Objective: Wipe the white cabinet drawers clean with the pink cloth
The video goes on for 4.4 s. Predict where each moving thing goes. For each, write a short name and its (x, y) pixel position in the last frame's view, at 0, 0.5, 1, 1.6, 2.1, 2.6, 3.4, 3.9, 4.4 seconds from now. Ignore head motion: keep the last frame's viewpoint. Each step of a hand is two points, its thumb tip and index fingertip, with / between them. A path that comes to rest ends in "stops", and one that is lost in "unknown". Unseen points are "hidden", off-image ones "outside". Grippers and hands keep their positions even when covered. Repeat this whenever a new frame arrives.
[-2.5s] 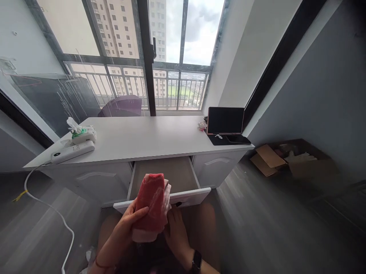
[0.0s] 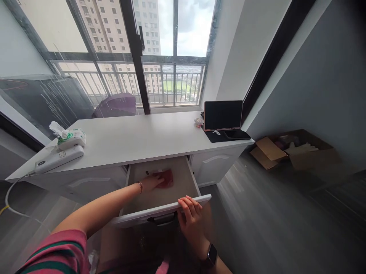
pink cloth: (164, 179) (158, 189) (150, 203) (89, 220) (103, 241) (166, 208) (142, 216) (124, 223) (188, 212)
right hand: (182, 210)/(178, 201) (181, 210)/(178, 202) (180, 212)/(178, 203) (200, 205)/(199, 196) (203, 203)/(199, 197) stops

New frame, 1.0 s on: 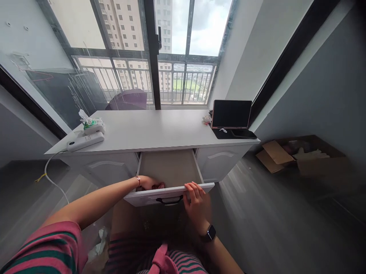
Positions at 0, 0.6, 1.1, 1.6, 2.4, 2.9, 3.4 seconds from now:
pink cloth: (158, 186) (113, 188) (121, 208) (173, 191) (151, 195) (136, 199) (192, 196)
left hand: (152, 192)/(158, 192) (111, 196)/(112, 186) (135, 207)/(120, 202) (177, 199)/(176, 185) unknown
right hand: (186, 193)/(185, 185) (204, 189)/(204, 182) (207, 188)/(203, 183) stops

